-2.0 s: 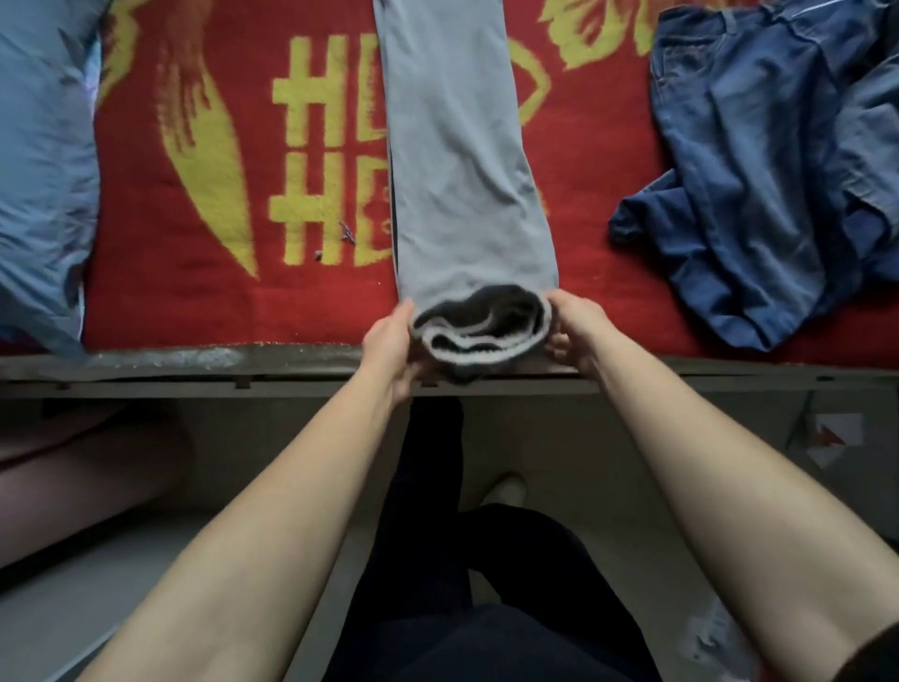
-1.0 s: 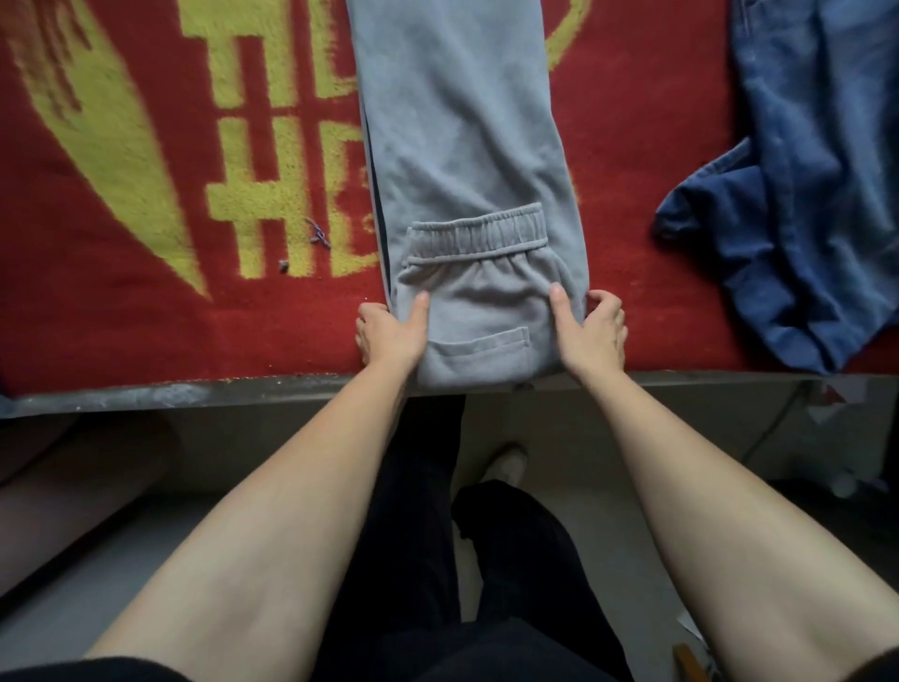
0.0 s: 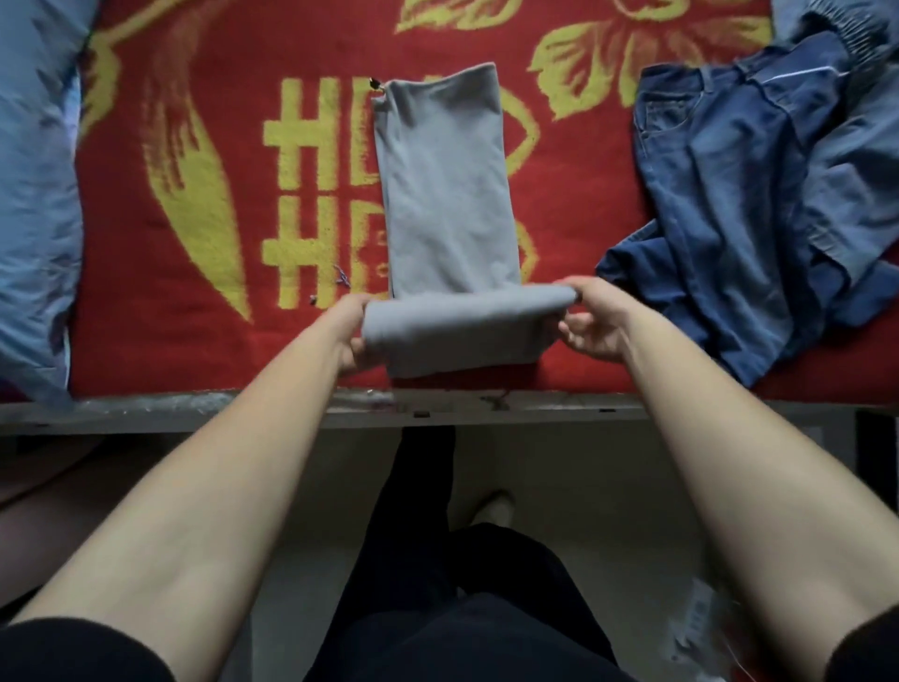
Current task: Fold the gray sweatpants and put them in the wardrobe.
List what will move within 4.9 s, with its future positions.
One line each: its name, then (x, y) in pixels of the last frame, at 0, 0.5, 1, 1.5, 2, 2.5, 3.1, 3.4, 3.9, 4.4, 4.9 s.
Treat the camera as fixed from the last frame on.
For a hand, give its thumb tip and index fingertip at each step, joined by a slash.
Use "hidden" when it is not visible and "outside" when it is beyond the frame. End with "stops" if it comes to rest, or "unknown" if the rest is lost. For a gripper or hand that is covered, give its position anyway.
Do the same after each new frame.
gray sweatpants: (457, 274) (445, 224) (443, 218) (449, 231) (450, 227) (456, 242) (454, 262) (452, 278) (455, 281) (458, 324) (401, 151)
left hand: (381, 304)/(398, 315) (414, 247)/(390, 261) (406, 237)/(373, 197) (431, 226)/(416, 236) (406, 121)/(392, 113) (396, 246)/(397, 231) (423, 279)/(415, 259) (438, 355)/(417, 311) (427, 250)/(423, 214) (427, 319)/(419, 288) (364, 189)/(354, 87)
right hand: (552, 288)/(549, 300) (480, 261)/(492, 226) (478, 235)/(495, 205) (471, 226)/(473, 223) (463, 96)/(475, 108) (538, 225)/(533, 210) (494, 281)/(494, 252) (505, 361)/(486, 295) (472, 232)/(468, 199) (484, 312)/(476, 271) (449, 179)/(426, 81)

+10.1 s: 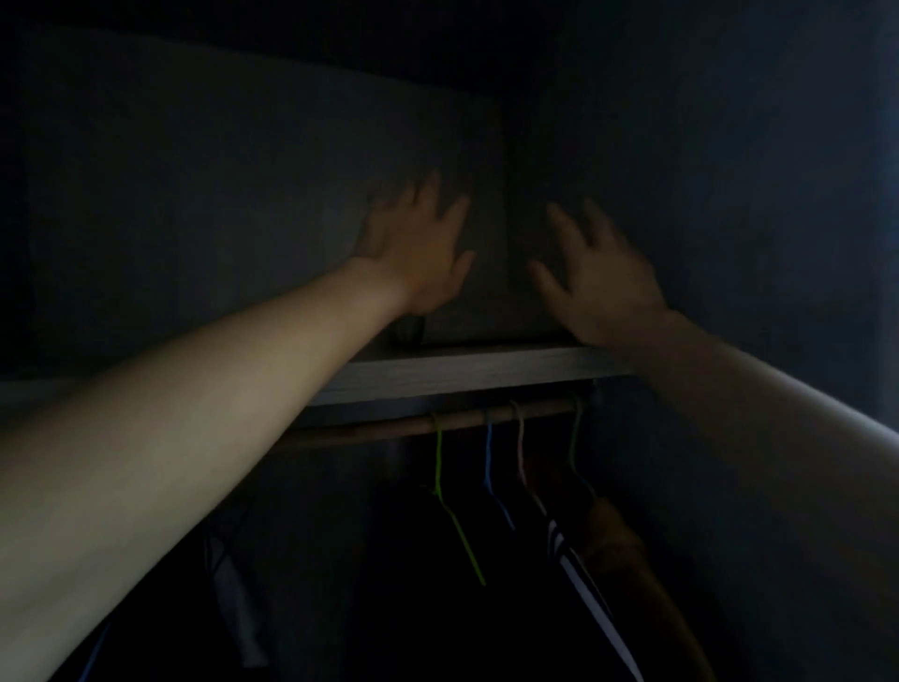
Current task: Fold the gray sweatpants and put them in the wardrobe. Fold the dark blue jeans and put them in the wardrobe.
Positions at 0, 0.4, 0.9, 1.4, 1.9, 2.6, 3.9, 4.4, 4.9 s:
left hand: (467, 248)/(459, 188) (578, 250)/(511, 151) unknown
right hand: (536, 267)/(558, 207) (785, 334)/(795, 221) unknown

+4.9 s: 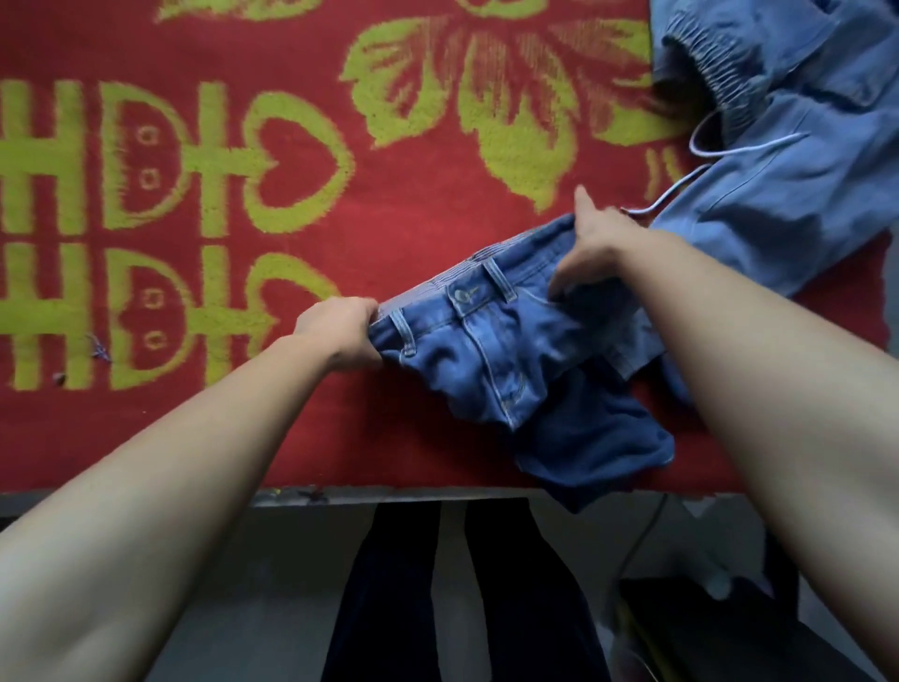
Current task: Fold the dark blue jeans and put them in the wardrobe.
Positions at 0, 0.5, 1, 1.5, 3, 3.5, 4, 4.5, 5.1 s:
dark blue jeans: (523, 352) (526, 262) outside hidden (419, 245) hidden hidden (354, 223) (393, 301)
left hand: (381, 357)/(368, 330) (319, 220)/(233, 155) unknown
right hand: (547, 299)/(582, 189) (690, 27)/(747, 2) unknown

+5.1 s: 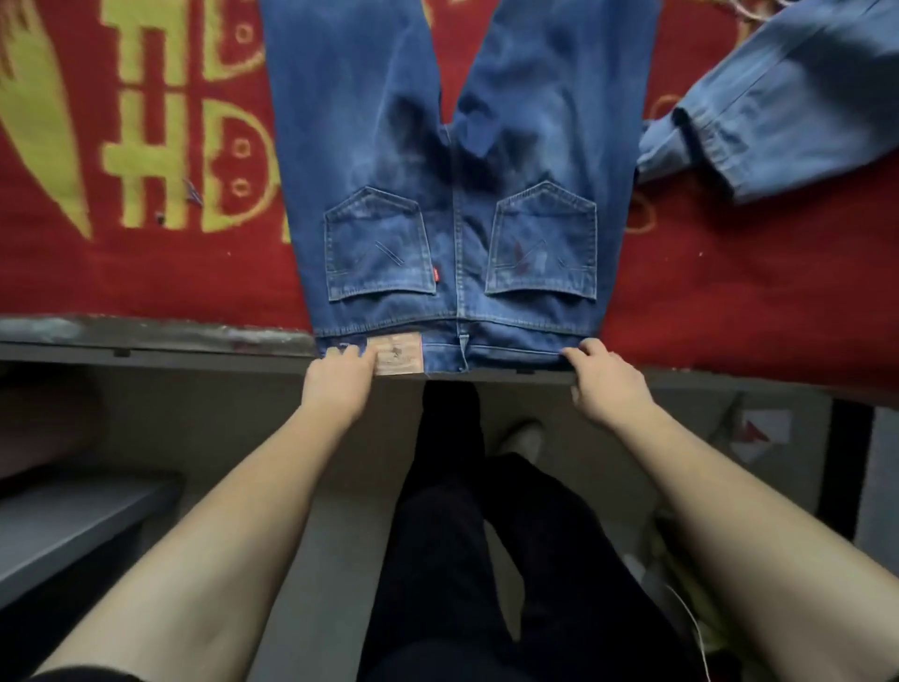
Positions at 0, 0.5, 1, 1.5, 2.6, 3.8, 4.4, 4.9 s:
dark blue jeans: (457, 176) (455, 180) (455, 180) (442, 202) (391, 223) (371, 205) (347, 81) (384, 164)
left hand: (351, 376)/(368, 349) (433, 339)/(451, 280) (512, 266)/(501, 265) (600, 310)/(569, 303) (302, 320)/(301, 319) (317, 355)/(305, 358) (293, 142)/(266, 120) (312, 142)/(311, 139)
right hand: (576, 383)/(565, 351) (574, 317)/(569, 269) (614, 199)/(625, 187) (603, 149)/(607, 178) (286, 204)/(296, 169) (437, 319)/(469, 303) (406, 98)/(425, 75) (350, 32)/(375, 43)

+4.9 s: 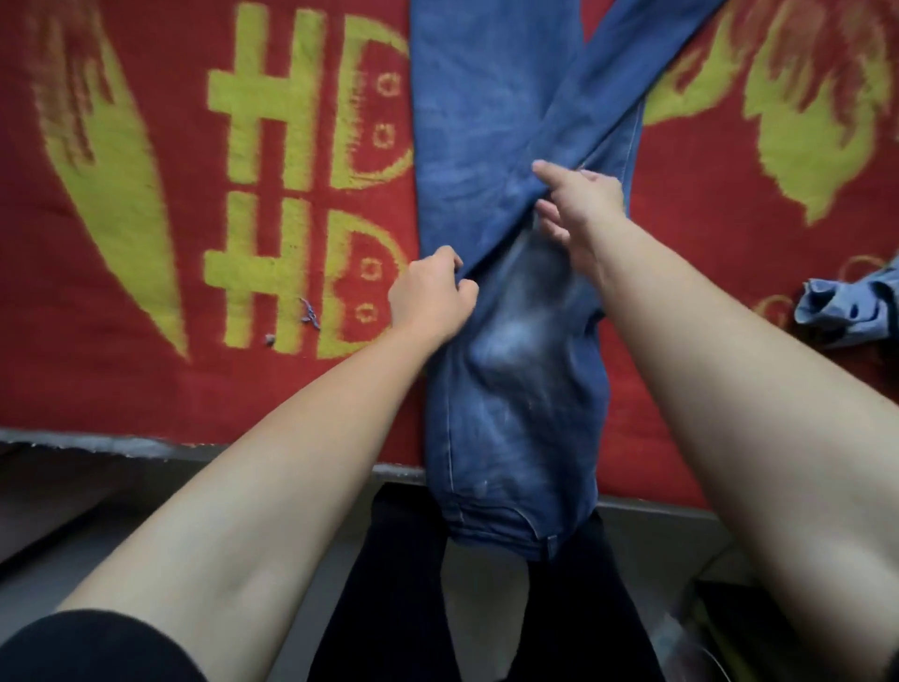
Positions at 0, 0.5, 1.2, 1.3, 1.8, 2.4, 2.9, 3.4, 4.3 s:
dark blue jeans: (513, 274) (512, 263) (500, 262) (498, 261) (508, 264) (508, 264) (500, 127) (494, 124) (499, 141)
left hand: (462, 279)/(457, 269) (470, 230)/(453, 231) (417, 198)/(404, 211) (424, 187)/(410, 204) (431, 81)/(389, 49) outside outside outside outside
right hand: (531, 167)/(552, 175) (537, 130)/(589, 136) (482, 105)/(482, 66) (494, 150)/(511, 92) (512, 62)/(544, 35) outside outside outside outside

